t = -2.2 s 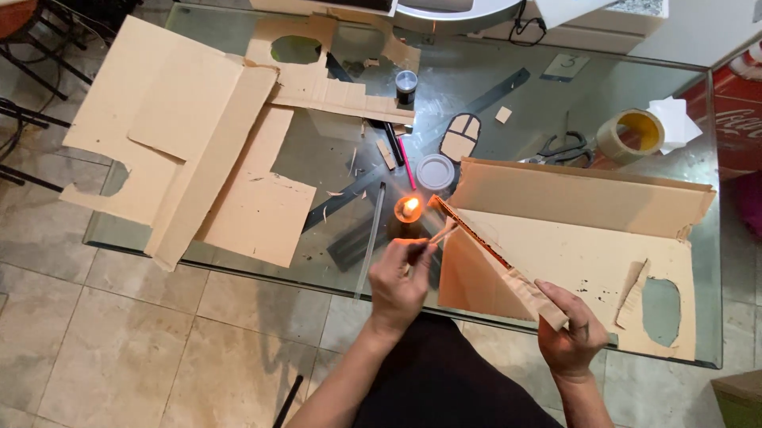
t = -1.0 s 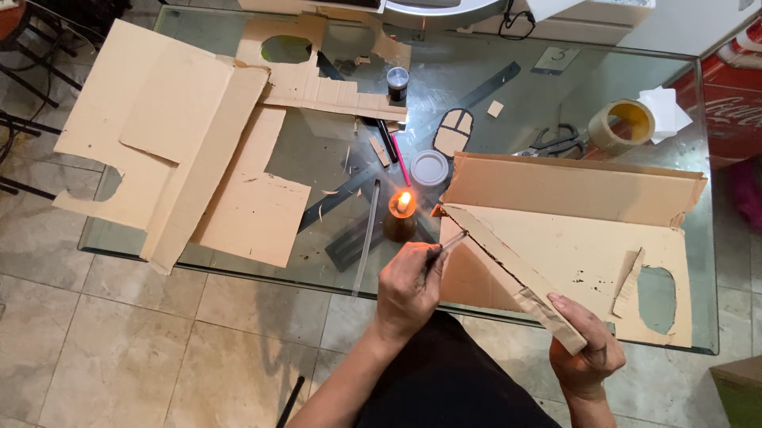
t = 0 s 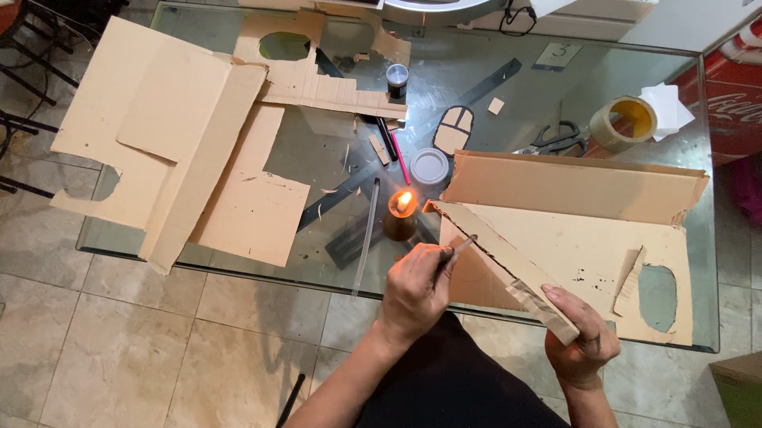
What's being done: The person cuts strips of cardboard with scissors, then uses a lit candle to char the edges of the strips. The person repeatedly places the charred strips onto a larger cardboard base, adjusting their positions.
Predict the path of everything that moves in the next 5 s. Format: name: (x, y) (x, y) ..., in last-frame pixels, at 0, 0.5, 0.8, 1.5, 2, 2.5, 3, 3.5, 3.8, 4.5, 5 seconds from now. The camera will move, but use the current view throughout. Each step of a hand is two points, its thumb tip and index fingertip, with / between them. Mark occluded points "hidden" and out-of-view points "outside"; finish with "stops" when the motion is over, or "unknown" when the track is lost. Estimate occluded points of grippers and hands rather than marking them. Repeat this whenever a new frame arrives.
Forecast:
cardboard panel with raised edges: (502, 269) (490, 250) (489, 250) (490, 252) (489, 252) (489, 251) (486, 248) (487, 249) (487, 250) (490, 256) (490, 257)
short translucent glue stick: (460, 250) (387, 217) (391, 216) (389, 217) (392, 217) (389, 218) (391, 218) (474, 262) (459, 251) (428, 227) (451, 245)
left hand: (451, 257)/(445, 256) (386, 224)/(381, 227) (390, 226)/(386, 227) (382, 229)/(380, 223) (385, 229)/(380, 227) (386, 229)/(381, 227) (392, 227)/(387, 228) (461, 272)/(457, 270) (452, 262)/(447, 262) (422, 239)/(419, 243) (444, 258)/(441, 257)
right hand: (562, 302)/(553, 296) (544, 283)/(537, 277) (544, 283)/(536, 277) (545, 287)/(538, 281) (546, 286)/(536, 280) (543, 282)/(536, 276) (542, 283)/(534, 276) (542, 286)/(534, 279) (543, 285)/(533, 279) (545, 291)/(536, 286) (545, 292)/(536, 287)

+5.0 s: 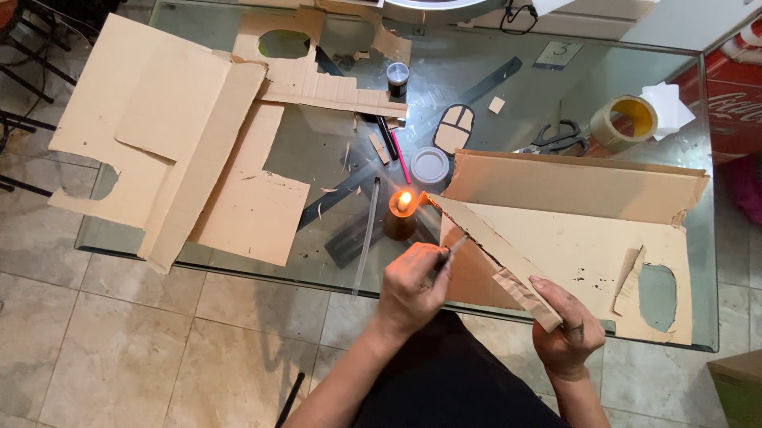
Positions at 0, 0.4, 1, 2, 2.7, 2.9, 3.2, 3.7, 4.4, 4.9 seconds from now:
cardboard panel with raised edges: (493, 258) (494, 259) (498, 265) (661, 295) outside outside (692, 276) (595, 272) (596, 268) (590, 266)
short translucent glue stick: (455, 246) (487, 271) (445, 234) hidden hidden hidden hidden hidden hidden hidden
narrow cardboard strip: (629, 279) (629, 279) (629, 279) (629, 279) (629, 279) (637, 270) (567, 251) (576, 217) (587, 216) (583, 217)
left hand: (448, 259)/(445, 258) (473, 280)/(468, 283) (438, 245)/(431, 245) (429, 260)/(424, 262) (545, 279)/(541, 282) (628, 286)/(618, 279) (557, 257)/(551, 249) (556, 219)/(554, 207) (553, 221)/(553, 218) (552, 221)/(553, 219)
right hand: (549, 293)/(540, 289) (548, 295)/(540, 289) (553, 297)/(546, 293) (713, 339)/(745, 344) outside outside outside (625, 250)/(651, 235) (611, 223)/(602, 218) (610, 227)/(599, 222)

